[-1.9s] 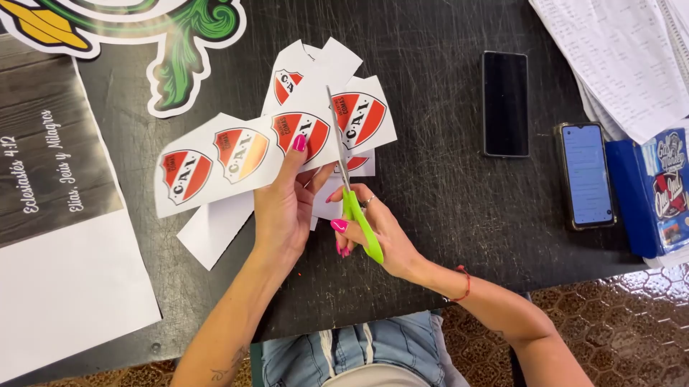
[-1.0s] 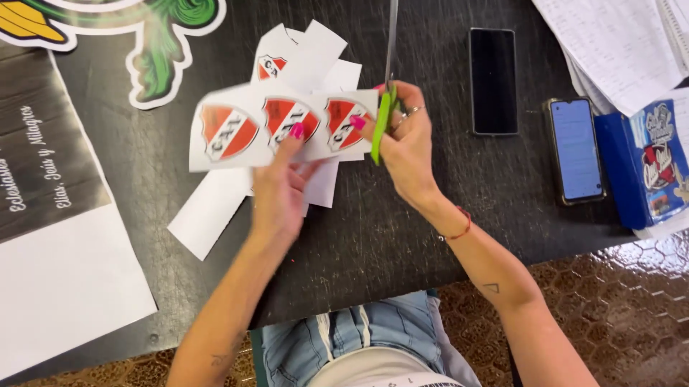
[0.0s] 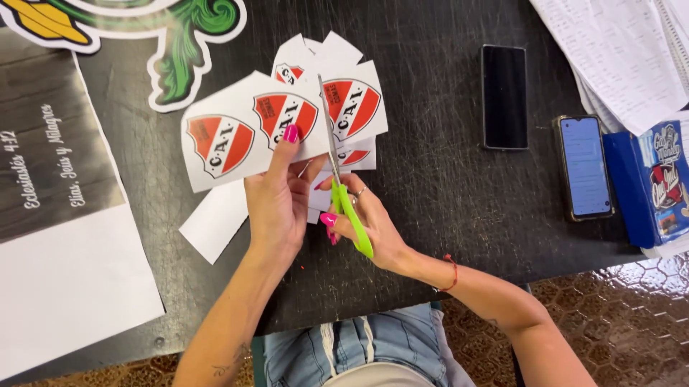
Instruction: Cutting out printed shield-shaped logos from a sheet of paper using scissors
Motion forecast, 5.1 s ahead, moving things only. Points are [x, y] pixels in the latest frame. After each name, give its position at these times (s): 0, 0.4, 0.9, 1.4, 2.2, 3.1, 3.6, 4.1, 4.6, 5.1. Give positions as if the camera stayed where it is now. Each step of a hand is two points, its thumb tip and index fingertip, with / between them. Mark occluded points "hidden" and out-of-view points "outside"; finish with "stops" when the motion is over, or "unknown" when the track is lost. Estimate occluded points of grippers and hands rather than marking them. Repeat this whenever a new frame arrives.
green-handled scissors: [338, 185] [338, 184] [435, 112] [324, 190] [337, 179] [343, 169] [410, 125] [362, 163] [369, 164] [373, 165]
paper printed with red shield logos: [282, 124] [259, 130] [347, 127] [255, 75] [313, 108] [301, 127] [340, 149] [299, 109] [335, 101] [339, 108]
left hand: [292, 138]/[278, 119] [293, 135]/[279, 118] [339, 150]/[325, 132] [232, 112]/[225, 96] [286, 129]/[273, 113] [305, 137]/[296, 125] [332, 166]/[293, 113] [319, 115]/[312, 114] [352, 109]/[345, 113] [354, 115]/[347, 117]
right hand: [325, 216]/[323, 185] [326, 209]/[324, 198] [386, 132]/[422, 107] [316, 234]/[311, 194] [325, 213]/[319, 182] [334, 198]/[327, 182] [370, 152]/[395, 125] [347, 190]/[340, 168] [349, 195]/[349, 169] [351, 194]/[352, 168]

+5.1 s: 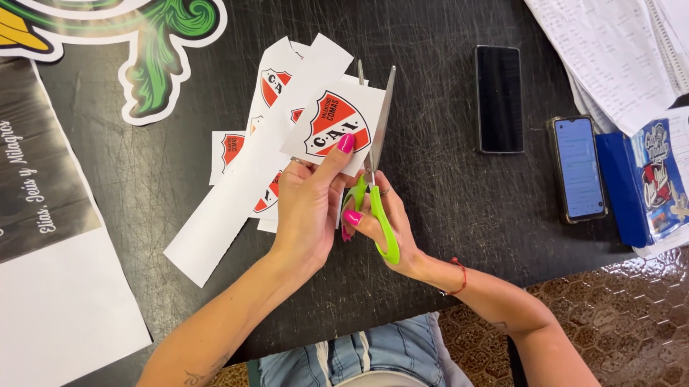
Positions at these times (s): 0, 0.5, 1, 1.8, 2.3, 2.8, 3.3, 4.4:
green-handled scissors: [371, 181] [372, 182] [372, 183] [370, 150] [369, 157] [369, 147] [366, 183] [376, 183]
paper printed with red shield logos: [336, 126] [337, 125] [337, 125] [311, 101] [311, 99] [283, 97] [296, 105] [328, 128]
left hand: [353, 135]/[344, 134] [356, 134]/[346, 129] [355, 135]/[346, 129] [326, 128]/[315, 97] [325, 125]/[307, 105] [301, 125]/[295, 101] [310, 121]/[315, 105] [343, 146]/[342, 124]
right hand: [350, 214]/[349, 184] [352, 214]/[349, 183] [351, 215]/[347, 185] [365, 186]/[375, 143] [381, 181]/[376, 146] [380, 179]/[377, 196] [346, 216]/[359, 188] [356, 215]/[363, 198]

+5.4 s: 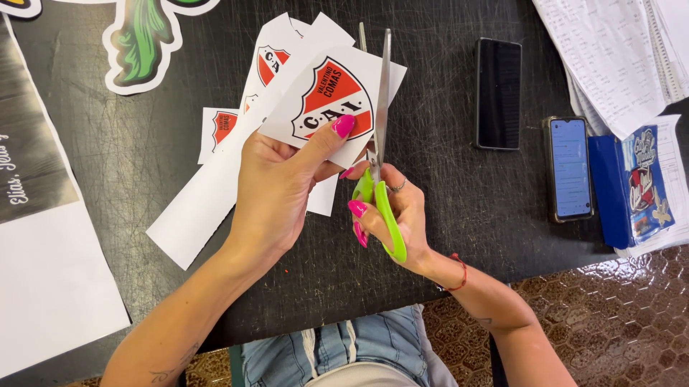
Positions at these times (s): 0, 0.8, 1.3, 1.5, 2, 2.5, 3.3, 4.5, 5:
green-handled scissors: [376, 172] [373, 174] [373, 176] [372, 175] [359, 162] [357, 157] [362, 163] [359, 157] [366, 160]
paper printed with red shield logos: [333, 104] [328, 100] [326, 98] [326, 97] [313, 82] [323, 89] [330, 72] [321, 81] [327, 85]
left hand: [348, 124]/[346, 97] [341, 123]/[345, 94] [338, 122]/[343, 92] [338, 119]/[345, 93] [327, 101]/[334, 90] [305, 106]/[296, 115] [289, 94]/[299, 141] [323, 109]/[340, 109] [339, 112]/[337, 103]
right hand: [353, 204]/[351, 182] [350, 201]/[347, 185] [352, 203]/[348, 188] [351, 201]/[348, 188] [348, 191]/[339, 173] [351, 185]/[341, 168] [355, 193]/[345, 173] [352, 184]/[343, 169] [354, 191]/[349, 171]

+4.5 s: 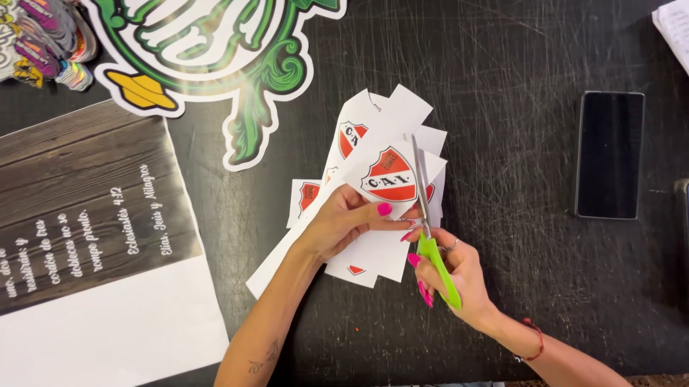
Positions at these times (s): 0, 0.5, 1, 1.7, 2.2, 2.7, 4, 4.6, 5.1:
green-handled scissors: [426, 234] [433, 243] [443, 257] [448, 257] [448, 264] [444, 264] [436, 269] [435, 271] [431, 274]
paper printed with red shield logos: [390, 177] [395, 190] [412, 233] [417, 235] [414, 231] [408, 230] [388, 242] [387, 242] [380, 244]
left hand: [390, 208]/[408, 199] [405, 219]/[404, 200] [429, 255]/[424, 232] [428, 258]/[424, 240] [422, 257]/[418, 237] [410, 259]/[408, 238] [391, 272]/[393, 252] [391, 277]/[393, 259] [385, 275]/[387, 260]
right hand: [419, 261]/[410, 244] [419, 273]/[416, 251] [424, 291]/[419, 257] [427, 290]/[422, 258] [427, 293]/[422, 269] [424, 291]/[421, 271] [418, 296]/[414, 278] [418, 298]/[413, 283] [415, 301]/[411, 286]

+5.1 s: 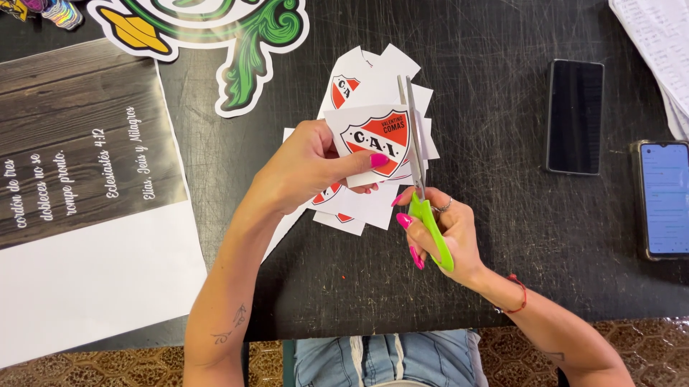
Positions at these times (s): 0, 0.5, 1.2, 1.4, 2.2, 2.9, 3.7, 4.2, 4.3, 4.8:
green-handled scissors: [420, 193] [417, 194] [467, 151] [487, 144] [421, 186] [426, 190] [430, 193] [435, 196] stops
paper printed with red shield logos: [376, 141] [371, 142] [393, 174] [409, 150] [388, 119] [393, 121] [398, 124] [402, 127] [402, 129] [406, 132]
left hand: [380, 167]/[381, 161] [375, 168]/[377, 160] [382, 173]/[380, 155] [372, 108]/[362, 95] [399, 143]/[391, 129] [406, 149]/[403, 125] [410, 154]/[407, 128] [418, 158]/[413, 131] [418, 159]/[411, 131] [426, 160]/[420, 135]
right hand: [404, 220]/[400, 207] [402, 218]/[398, 206] [424, 181]/[447, 150] [439, 169]/[465, 143] [404, 228]/[399, 184] [410, 227]/[400, 189] [413, 226]/[407, 195] [414, 231]/[406, 198] [415, 231]/[407, 198] [416, 225]/[408, 201]

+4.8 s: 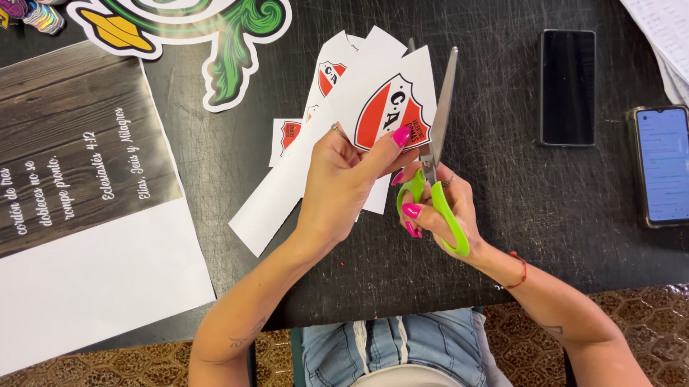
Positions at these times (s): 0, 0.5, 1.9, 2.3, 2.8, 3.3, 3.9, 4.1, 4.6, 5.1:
green-handled scissors: [431, 174] [434, 172] [427, 162] [408, 175] [408, 179] [406, 180] [408, 183] [409, 182] [413, 184] [418, 180]
paper printed with red shield logos: [390, 108] [392, 112] [384, 109] [366, 118] [369, 121] [368, 123] [369, 124] [369, 123] [376, 127] [381, 128]
left hand: [411, 135]/[404, 110] [403, 148]/[400, 128] [404, 130]/[388, 114] [379, 145]/[379, 126] [367, 145]/[372, 140] [366, 146]/[374, 142] [371, 150]/[379, 140] [361, 141]/[367, 128] [364, 138]/[338, 159] [368, 141]/[358, 154]
right hand: [409, 204]/[400, 181] [412, 206]/[403, 180] [402, 188]/[400, 169] [392, 219]/[385, 178] [389, 213]/[383, 181] [390, 218]/[384, 186] [389, 215]/[388, 190] [393, 213]/[389, 190] stops

